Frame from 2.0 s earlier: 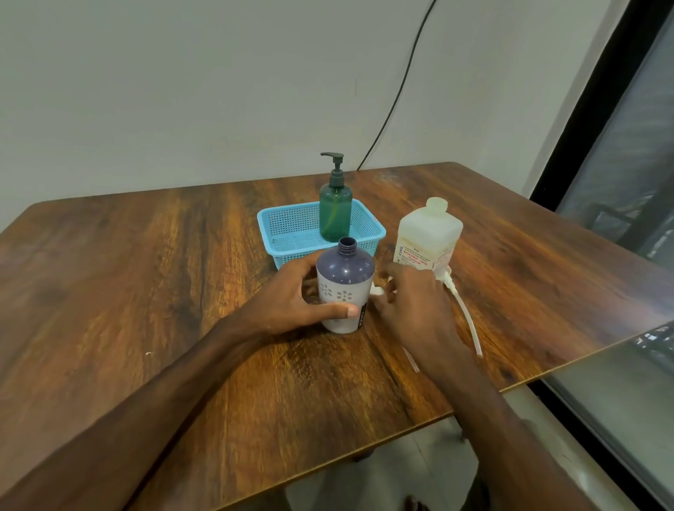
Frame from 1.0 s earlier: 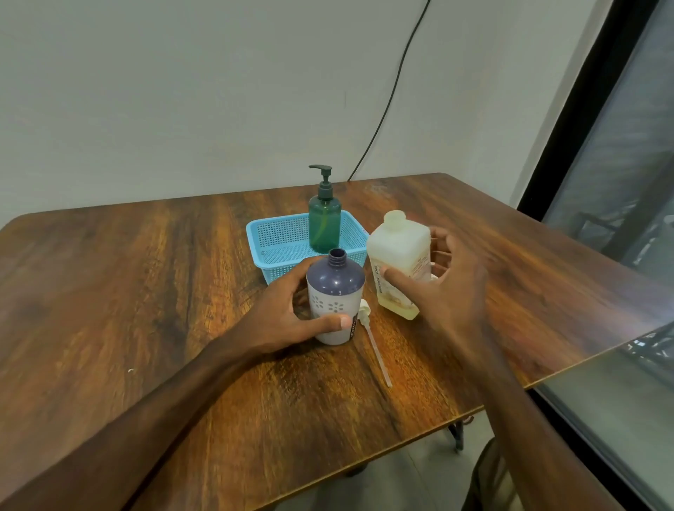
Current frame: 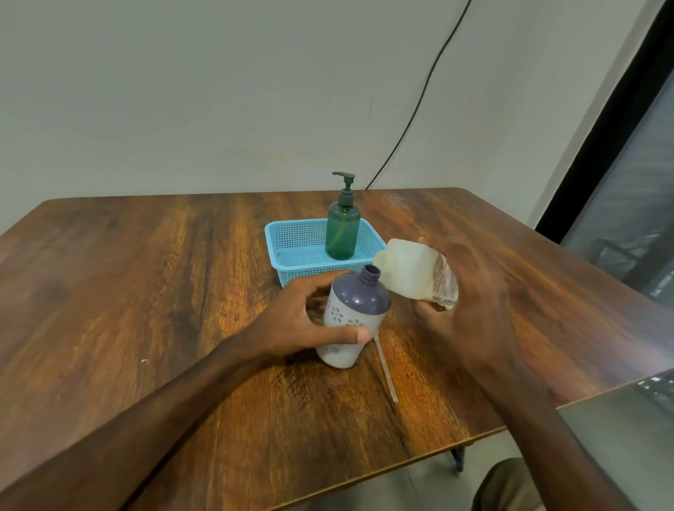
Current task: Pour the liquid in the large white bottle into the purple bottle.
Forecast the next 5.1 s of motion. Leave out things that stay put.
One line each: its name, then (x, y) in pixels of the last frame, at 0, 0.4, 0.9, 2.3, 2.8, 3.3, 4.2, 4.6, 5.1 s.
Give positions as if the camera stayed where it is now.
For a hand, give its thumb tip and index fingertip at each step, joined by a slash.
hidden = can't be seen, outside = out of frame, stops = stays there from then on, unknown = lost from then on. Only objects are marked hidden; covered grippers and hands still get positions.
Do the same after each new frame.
large white bottle: (419, 272) (421, 269) (424, 268) (442, 253) (444, 252) (446, 252) stops
right hand: (408, 299)/(427, 240) (415, 300)/(434, 237) (422, 298)/(433, 234) (431, 288)/(431, 226) stops

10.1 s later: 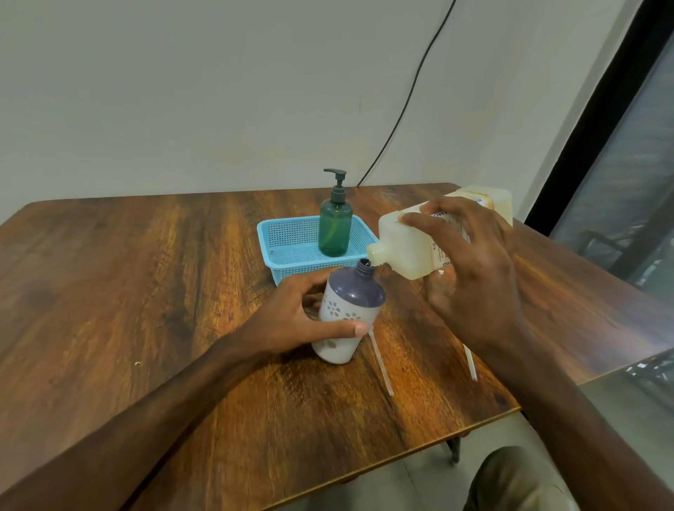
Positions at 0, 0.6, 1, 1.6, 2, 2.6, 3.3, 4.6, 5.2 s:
large white bottle: (440, 232) (439, 231) (440, 231) (443, 231) (446, 231) (447, 231) (445, 227) (442, 222) (442, 215)
right hand: (425, 274)/(418, 215) (426, 275)/(416, 217) (423, 272)/(414, 216) (425, 273)/(418, 216) (425, 275)/(420, 218) (428, 273)/(419, 219) (427, 270)/(415, 218) (424, 263)/(407, 216) (421, 253)/(401, 215)

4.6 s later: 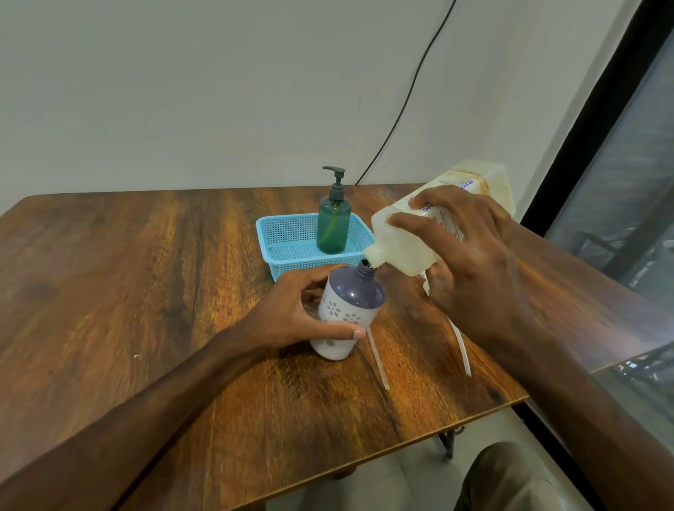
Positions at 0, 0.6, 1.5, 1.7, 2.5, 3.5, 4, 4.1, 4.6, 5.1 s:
large white bottle: (439, 218) (448, 202) (436, 191) (437, 190) (427, 179) (435, 174) (437, 173) (438, 180) (429, 253) (420, 255)
left hand: (358, 326)/(363, 272) (361, 325)/(363, 271) (358, 326)/(361, 273) (357, 326)/(360, 274) (357, 325)/(358, 274) (359, 326)/(363, 276) (359, 326)/(361, 275) (356, 325)/(359, 275) (351, 325)/(350, 273) (346, 324)/(346, 269)
right hand: (421, 258)/(405, 212) (419, 249)/(399, 211) (412, 255)/(386, 212) (409, 257)/(383, 212) (409, 250)/(368, 211) (407, 252)/(366, 214) (408, 248)/(364, 212) (410, 254)/(371, 208) (410, 271)/(434, 216) (402, 257)/(439, 230)

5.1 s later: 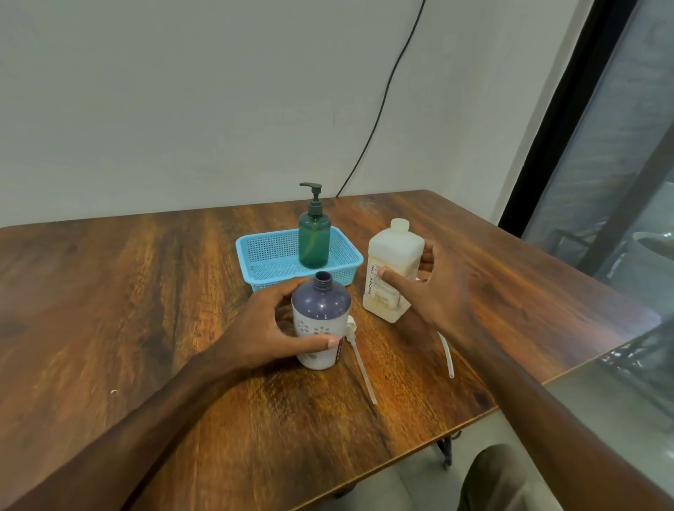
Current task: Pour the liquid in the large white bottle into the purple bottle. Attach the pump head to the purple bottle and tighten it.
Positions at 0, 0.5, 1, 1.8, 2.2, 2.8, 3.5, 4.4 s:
purple and white bottle: (320, 321) (319, 320) (317, 321) (317, 320) (317, 322) (319, 321) (324, 321) (358, 316)
white pump head with straight tube: (355, 350) (355, 350) (343, 341) (359, 208) (330, 208) (339, 184) (329, 265) (366, 261)
left hand: (330, 342)/(327, 286) (331, 340)/(327, 286) (329, 339)/(327, 285) (329, 338)/(326, 287) (329, 340)/(326, 287) (332, 337)/(328, 287) (340, 336)/(332, 279) (379, 280)/(366, 253)
right hand: (382, 270)/(416, 240) (395, 297)/(409, 269) (342, 309)/(339, 303) (373, 179)/(385, 161) (342, 187)/(355, 166) (355, 167)/(369, 146) (327, 281)/(347, 253) (342, 328)/(366, 280)

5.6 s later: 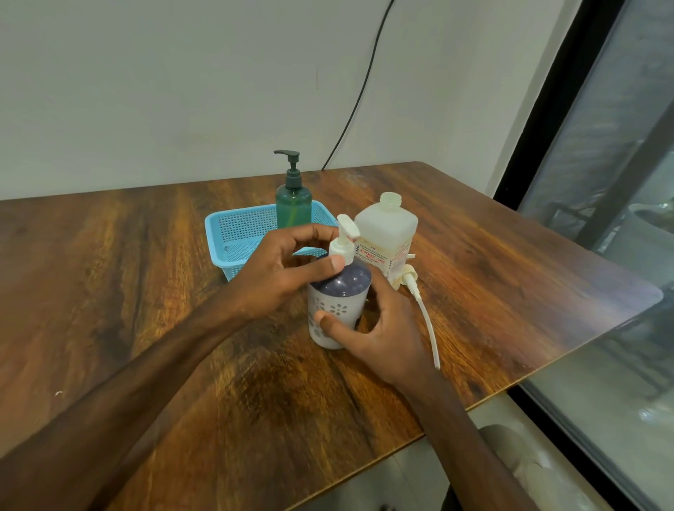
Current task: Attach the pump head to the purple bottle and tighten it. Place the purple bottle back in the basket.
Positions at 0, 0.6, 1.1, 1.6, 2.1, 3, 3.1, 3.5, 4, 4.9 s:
purple and white bottle: (338, 302) (337, 302) (337, 301) (337, 302) (338, 302) (337, 302) (338, 301) (336, 297) (328, 289) (241, 187)
white pump head with straight tube: (342, 243) (341, 242) (342, 241) (343, 243) (344, 243) (343, 243) (343, 242) (343, 241) (332, 234) (230, 127)
left hand: (337, 259)/(348, 240) (348, 259)/(329, 222) (352, 255)/(329, 218) (358, 259)/(340, 235) (358, 261)/(358, 238) (354, 256)/(356, 233) (354, 257)/(355, 232) (327, 307)/(332, 246) (338, 306)/(320, 248) (262, 190)/(225, 161)
right hand: (321, 315)/(346, 263) (321, 316)/(345, 263) (322, 316)/(346, 262) (333, 299)/(365, 249) (336, 299)/(365, 249) (333, 297)/(362, 249) (334, 296)/(363, 248) (336, 293)/(368, 255) (346, 285)/(358, 246) (305, 266)/(296, 261)

